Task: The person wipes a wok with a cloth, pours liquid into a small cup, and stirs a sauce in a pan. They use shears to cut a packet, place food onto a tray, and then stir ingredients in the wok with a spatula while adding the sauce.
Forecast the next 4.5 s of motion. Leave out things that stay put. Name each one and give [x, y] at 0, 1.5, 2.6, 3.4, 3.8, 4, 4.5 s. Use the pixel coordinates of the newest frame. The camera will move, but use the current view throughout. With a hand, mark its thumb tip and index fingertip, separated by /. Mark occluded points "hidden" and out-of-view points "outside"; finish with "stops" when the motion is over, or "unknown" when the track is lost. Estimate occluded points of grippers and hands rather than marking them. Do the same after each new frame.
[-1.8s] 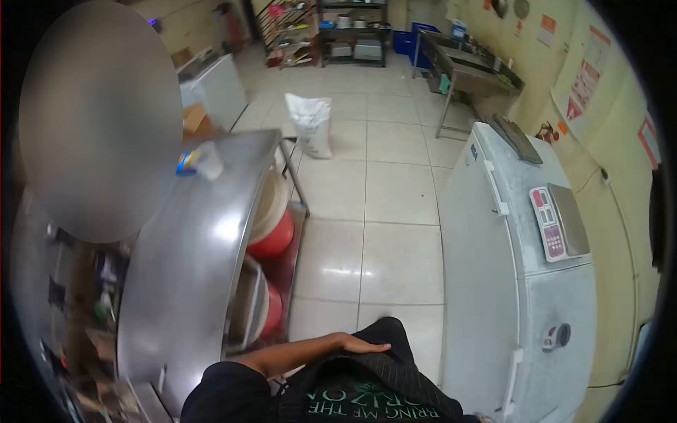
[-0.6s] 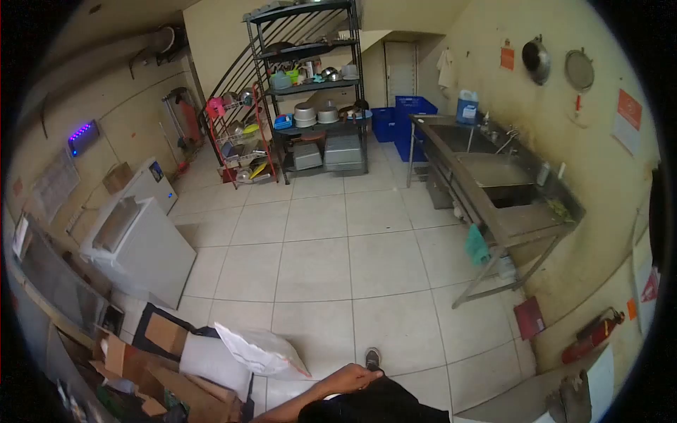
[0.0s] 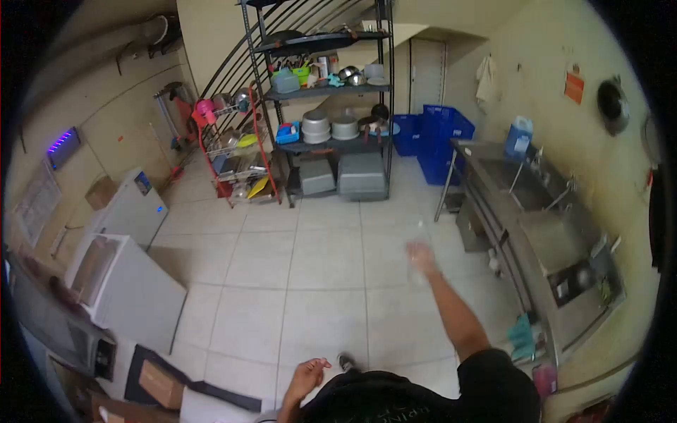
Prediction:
long metal spatula: hidden [336, 30] [364, 22] [396, 36] [397, 58] [382, 62] [390, 41]
left hand: [322, 359]/[328, 373] [326, 51]/[326, 48] [336, 24]/[338, 21] [327, 42]/[327, 35] [282, 49]/[277, 47] [280, 46]/[278, 47] [282, 54]/[281, 54]
right hand: [405, 252]/[406, 246] [337, 27]/[341, 25] [376, 35]/[366, 25] [385, 72]/[395, 74] [384, 78]/[393, 81] [371, 75]/[380, 78] [372, 81]/[381, 83]

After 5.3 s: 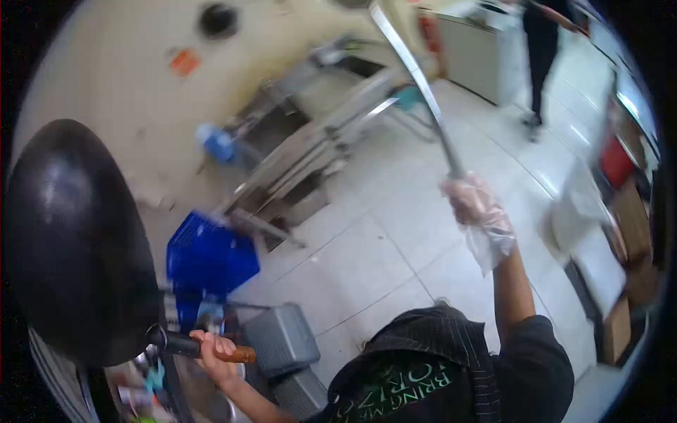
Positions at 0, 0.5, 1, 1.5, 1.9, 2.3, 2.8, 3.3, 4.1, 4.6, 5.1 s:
black wok with wooden handle: [83, 243] [358, 140] [492, 162] [531, 85] [533, 69] [529, 79] [546, 69] [569, 59] [576, 35] [581, 28] [593, 30]
long metal spatula: [415, 79] [517, 207] [563, 203] [575, 115] [584, 94] [599, 111] [599, 93] [601, 95] [604, 67] [605, 63] [608, 53]
left hand: [205, 335]/[201, 333] [373, 211]/[369, 217] [492, 169]/[489, 171] [528, 88]/[525, 90] [536, 81]/[535, 81] [527, 74]/[525, 75] [549, 66]/[548, 65] [564, 54]/[563, 52] [570, 30]/[568, 29] [577, 22]/[575, 21] [583, 25]/[583, 25]
right hand: [455, 185]/[448, 185] [527, 254]/[533, 264] [561, 245]/[563, 255] [584, 141]/[585, 150] [590, 109]/[594, 117] [599, 113]/[598, 116] [603, 98]/[604, 101] [604, 94]/[605, 99] [605, 65]/[606, 68] [606, 62]/[606, 64] [606, 51]/[606, 53]

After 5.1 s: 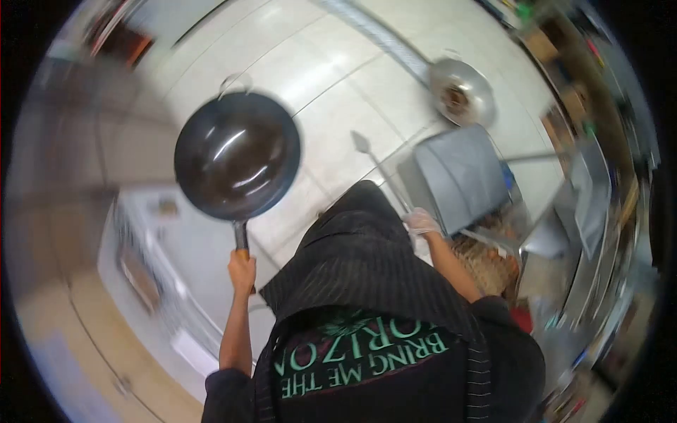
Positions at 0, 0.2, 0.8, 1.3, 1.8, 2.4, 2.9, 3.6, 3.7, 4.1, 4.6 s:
black wok with wooden handle: [237, 155] [255, 107] [316, 35] outside outside [582, 49] [628, 92] [635, 110] [634, 110] [630, 109] [630, 107]
long metal spatula: [383, 174] [388, 140] [440, 49] [476, 30] [517, 34] [545, 73] [597, 118] [629, 148] [629, 152] [629, 142] [628, 142]
left hand: [250, 257]/[242, 253] [240, 182]/[238, 187] [315, 49]/[309, 53] outside outside [561, 16]/[560, 15] [615, 67]/[614, 68] [634, 110]/[633, 109] [635, 112]/[634, 112] [634, 121]/[633, 121] [594, 56]/[591, 50]
right hand: [405, 221]/[406, 220] [399, 190]/[399, 192] [440, 75]/[439, 80] [462, 39]/[460, 45] [502, 33]/[500, 36] [526, 56]/[518, 58] [587, 107]/[582, 108] [623, 146]/[622, 148] [623, 152]/[622, 155] [628, 150]/[628, 155] [638, 140]/[639, 145]

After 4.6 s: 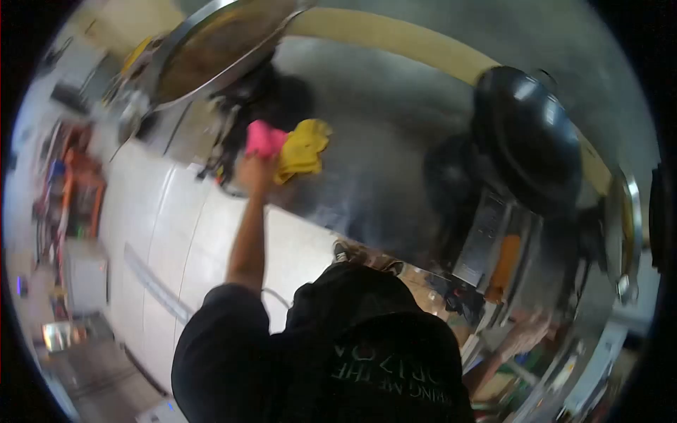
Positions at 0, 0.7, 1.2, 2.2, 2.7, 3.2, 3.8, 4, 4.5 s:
black wok with wooden handle: [527, 141] [527, 141] [525, 136] [521, 134] [522, 133] [524, 131] [526, 125] [526, 130] [527, 132]
pink cloth: [264, 141] [559, 170] [498, 71] [550, 160] [481, 148] [450, 143] [537, 187] [551, 112] [476, 143]
left hand: [273, 156]/[255, 155] [502, 267]/[488, 260] [511, 268]/[503, 272] [510, 264]/[504, 262] [505, 264]/[502, 262] [506, 261]/[502, 260] [511, 258]/[509, 236] [510, 249]/[509, 239] [511, 262]/[505, 263]
right hand: [540, 311]/[549, 311] [573, 165]/[576, 157] [505, 83]/[511, 82] [559, 167]/[557, 158] [497, 141]/[498, 135] [472, 129]/[468, 122] [537, 181]/[539, 168] [554, 117]/[551, 102] [500, 151]/[502, 147]

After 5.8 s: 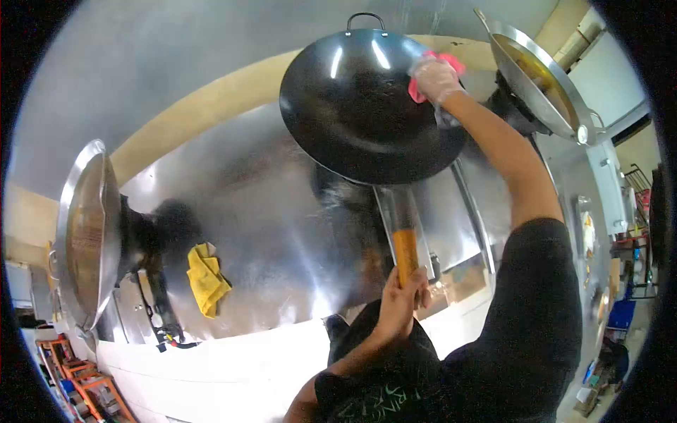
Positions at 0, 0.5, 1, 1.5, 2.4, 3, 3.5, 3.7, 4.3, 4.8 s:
pink cloth: [434, 76] [266, 226] [233, 269] stops
left hand: [419, 271]/[418, 264] [412, 344]/[415, 323] [303, 361]/[312, 376] [345, 348]/[349, 356] [359, 395]/[366, 384] [314, 394]/[330, 375] [319, 383]/[330, 371] [340, 374]/[341, 371] [274, 416]/[277, 407] outside
right hand: [422, 80]/[419, 74] [266, 275]/[257, 261] [412, 292]/[407, 295] [416, 286]/[414, 284] [425, 281]/[406, 290] [423, 277]/[411, 285] [419, 282]/[407, 293] [411, 300]/[405, 311] [248, 379]/[257, 377] [168, 389]/[185, 387]

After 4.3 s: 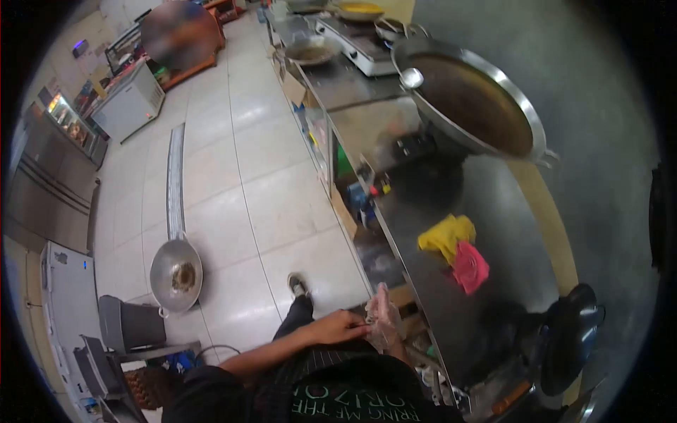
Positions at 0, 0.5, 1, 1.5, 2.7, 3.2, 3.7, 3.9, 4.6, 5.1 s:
small clear plastic packet: hidden hidden hidden hidden hidden hidden [338, 13] [341, 18] outside outside
left hand: [367, 335]/[364, 331] [271, 199]/[270, 181] [204, 113]/[205, 121] [194, 75]/[194, 81] [255, 8]/[255, 10] [286, 1]/[285, 2] [294, 9]/[294, 9] [296, 10]/[296, 10] [292, 5]/[293, 6] outside
right hand: [378, 292]/[371, 296] [308, 170]/[300, 187] [225, 103]/[225, 111] [214, 65]/[215, 70] [282, 18]/[283, 22] outside/[335, 1] [336, 13]/[338, 15] [340, 16]/[342, 18] outside outside

